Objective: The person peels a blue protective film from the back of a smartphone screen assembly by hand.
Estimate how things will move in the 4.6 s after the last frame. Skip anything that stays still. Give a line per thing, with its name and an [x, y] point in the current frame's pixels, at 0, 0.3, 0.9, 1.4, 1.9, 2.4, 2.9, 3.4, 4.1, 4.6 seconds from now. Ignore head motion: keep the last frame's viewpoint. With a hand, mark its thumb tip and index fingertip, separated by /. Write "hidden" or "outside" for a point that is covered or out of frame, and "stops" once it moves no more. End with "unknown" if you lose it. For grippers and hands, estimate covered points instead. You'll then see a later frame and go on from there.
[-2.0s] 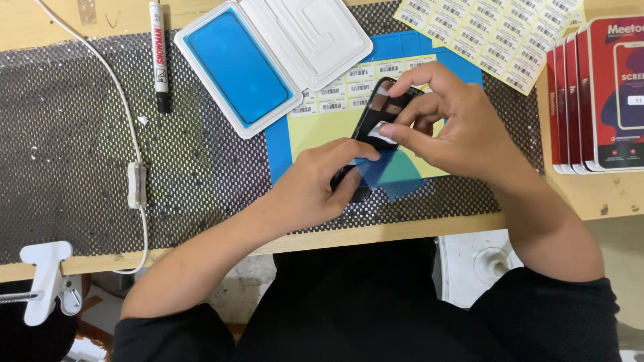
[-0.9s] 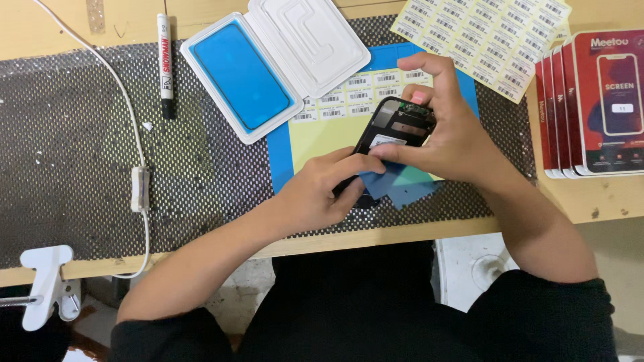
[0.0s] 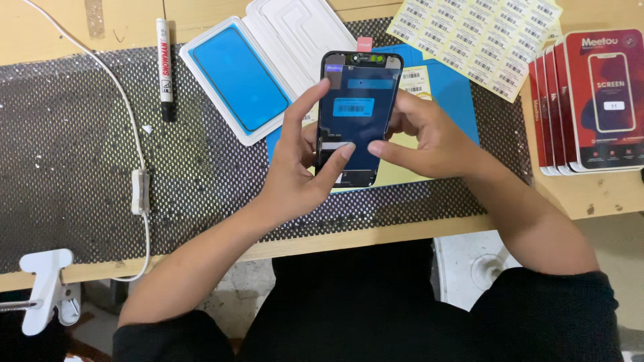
black smartphone screen assembly: [354, 119] [358, 121] [365, 126] [368, 131] [367, 131] [369, 133] stops
blue protective film: [355, 121] [358, 123] [365, 128] [368, 133] [367, 133] [369, 134] stops
left hand: [352, 149]/[326, 86] [353, 147]/[345, 103] [358, 147]/[359, 113] [361, 152]/[364, 119] [359, 151]/[362, 120] [362, 153]/[363, 122] [360, 152]/[362, 120] [360, 154]/[362, 123] [362, 159]/[362, 129] [364, 160]/[362, 129]
right hand: [371, 146]/[356, 102] [378, 128]/[370, 128] [377, 128]/[367, 133] [370, 132]/[363, 130] [372, 139]/[357, 134] [374, 136]/[367, 145] [376, 135]/[369, 141] [374, 134]/[368, 143] [378, 138]/[371, 144] [376, 138]/[377, 150]

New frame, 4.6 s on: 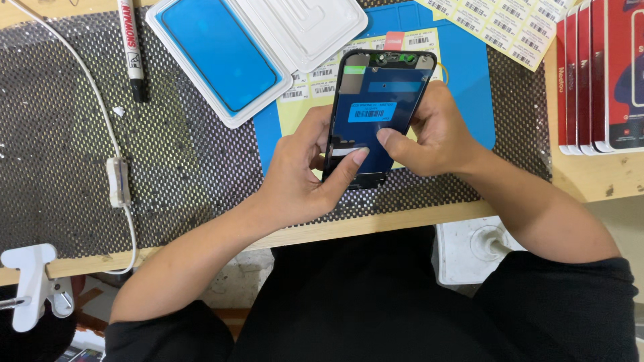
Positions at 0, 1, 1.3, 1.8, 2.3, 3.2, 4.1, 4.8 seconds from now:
black smartphone screen assembly: [370, 120] [365, 114] [368, 120] [374, 123] [373, 123] [360, 110] [370, 116] [356, 110]
blue protective film: [370, 121] [365, 116] [368, 121] [374, 124] [373, 124] [360, 112] [370, 118] [356, 112]
left hand: [361, 149]/[359, 112] [353, 149]/[348, 114] [361, 157]/[351, 112] [365, 160]/[355, 115] [365, 160]/[354, 115] [355, 149]/[342, 102] [362, 157]/[350, 115] [353, 148]/[340, 105]
right hand: [376, 122]/[377, 136] [381, 131]/[364, 119] [379, 137]/[377, 138] [386, 135]/[384, 142] [385, 137]/[392, 146] [391, 139]/[375, 129] [391, 134]/[393, 142] [395, 135]/[375, 129]

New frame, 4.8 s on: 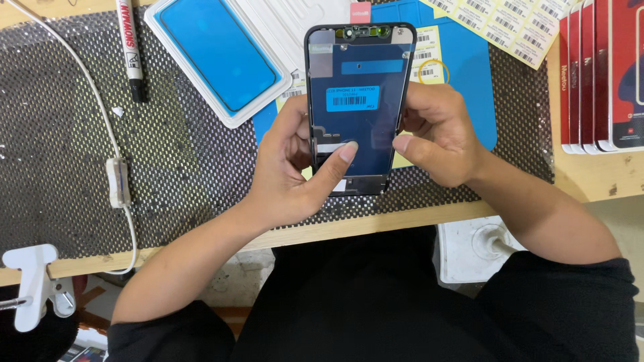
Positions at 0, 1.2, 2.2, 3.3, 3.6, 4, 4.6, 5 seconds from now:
black smartphone screen assembly: [355, 109] [353, 106] [365, 122] [347, 109] [348, 113] [351, 109] [361, 103] [371, 102]
blue protective film: [355, 111] [353, 108] [365, 123] [347, 111] [349, 114] [353, 110] [347, 111] [343, 112]
left hand: [352, 147]/[339, 104] [345, 140]/[339, 90] [365, 159]/[352, 105] [356, 147]/[328, 98] [349, 147]/[323, 103] [350, 143]/[331, 111] [346, 136]/[343, 112] [346, 136]/[344, 113]
right hand: [395, 134]/[375, 128] [382, 137]/[364, 117] [409, 64]/[410, 63] [409, 80]/[429, 52] [398, 76]/[404, 59] [396, 72]/[397, 64] [397, 68]/[400, 62] [399, 67]/[403, 64]

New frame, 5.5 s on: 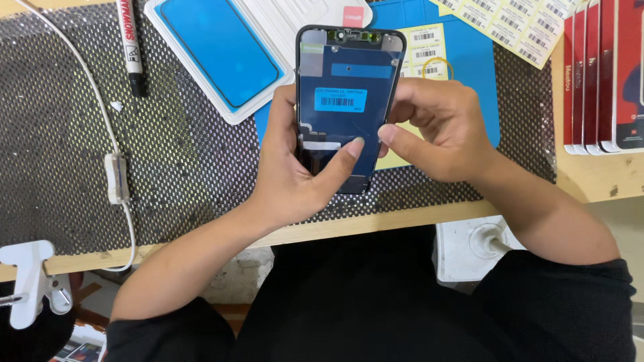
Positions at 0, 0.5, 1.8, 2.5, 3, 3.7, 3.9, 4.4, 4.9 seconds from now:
black smartphone screen assembly: [343, 109] [342, 114] [345, 119] [342, 117] [346, 112] [342, 113] [345, 113] [342, 134] [360, 151]
blue protective film: [343, 110] [342, 115] [345, 120] [342, 118] [346, 114] [342, 114] [345, 114] [343, 135] [361, 153]
left hand: [357, 144]/[328, 97] [364, 146]/[330, 90] [366, 152]/[332, 94] [365, 142]/[330, 96] [338, 126]/[334, 93] [346, 115]/[341, 78] [325, 110]/[345, 84] [313, 114]/[333, 141] [330, 123]/[350, 154]
right hand: [380, 130]/[366, 116] [380, 135]/[365, 120] [382, 141]/[369, 122] [378, 136]/[367, 121] [385, 128]/[368, 110] [371, 120]/[356, 104] [378, 114]/[364, 105] [369, 131]/[357, 128] [367, 123]/[347, 119]

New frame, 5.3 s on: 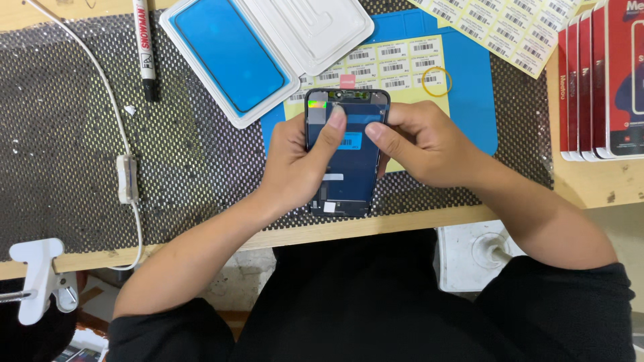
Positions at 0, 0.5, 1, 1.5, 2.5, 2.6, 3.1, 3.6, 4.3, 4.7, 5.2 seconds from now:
black smartphone screen assembly: [344, 151] [360, 117] [365, 113] [367, 114] [371, 120] [373, 121] [375, 124] [378, 126] [362, 132] [345, 130] [343, 120]
blue protective film: [345, 153] [360, 118] [366, 114] [369, 115] [374, 120] [375, 121] [378, 124] [381, 126] [365, 162] [347, 180] [341, 176]
left hand: [340, 109]/[340, 154] [367, 149]/[363, 102] [369, 153]/[360, 119] [364, 154]/[357, 123] [367, 159]/[362, 128] [369, 160]/[362, 134] [371, 165]/[362, 142] [373, 169]/[366, 143] [361, 177]/[348, 148] [359, 187]/[333, 122] [356, 181]/[312, 107]
right hand: [374, 130]/[353, 141] [393, 94]/[407, 33] [396, 80]/[400, 62] [401, 78]/[411, 70] [405, 83]/[416, 76] [409, 85]/[421, 75] [412, 86]/[423, 81] [417, 93]/[427, 85] [399, 190]/[389, 184] [387, 219]/[369, 209] [372, 217]/[359, 202]

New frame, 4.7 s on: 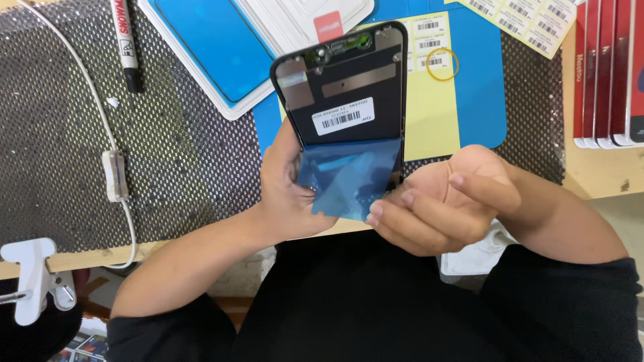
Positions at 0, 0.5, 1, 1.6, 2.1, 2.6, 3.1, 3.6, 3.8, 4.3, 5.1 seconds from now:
black smartphone screen assembly: [345, 123] [343, 113] [360, 127] [363, 128] [362, 126] [367, 131] [372, 136] [380, 148] [379, 145] [363, 151] [372, 165]
blue protective film: [348, 178] [341, 173] [359, 185] [363, 203] [363, 201] [369, 204] [369, 208] [375, 213] [372, 212] [363, 223] [365, 233]
left hand: [361, 185]/[332, 114] [357, 180]/[307, 98] [360, 203]/[355, 168] [364, 194]/[355, 174] [361, 188]/[356, 172] [349, 210]/[362, 176] [361, 198]/[362, 181] [362, 191]/[366, 186] [366, 208]/[366, 185] [366, 208]/[355, 190] [356, 200]/[374, 172]
right hand: [391, 220]/[372, 210] [375, 217]/[361, 201] [379, 219]/[364, 205] [383, 183]/[400, 152] [402, 168]/[426, 172] [382, 172]/[398, 160] [401, 187]/[416, 163] [387, 143]/[423, 143] [412, 148]/[455, 155] [399, 187]/[446, 172] [400, 164]/[473, 181]

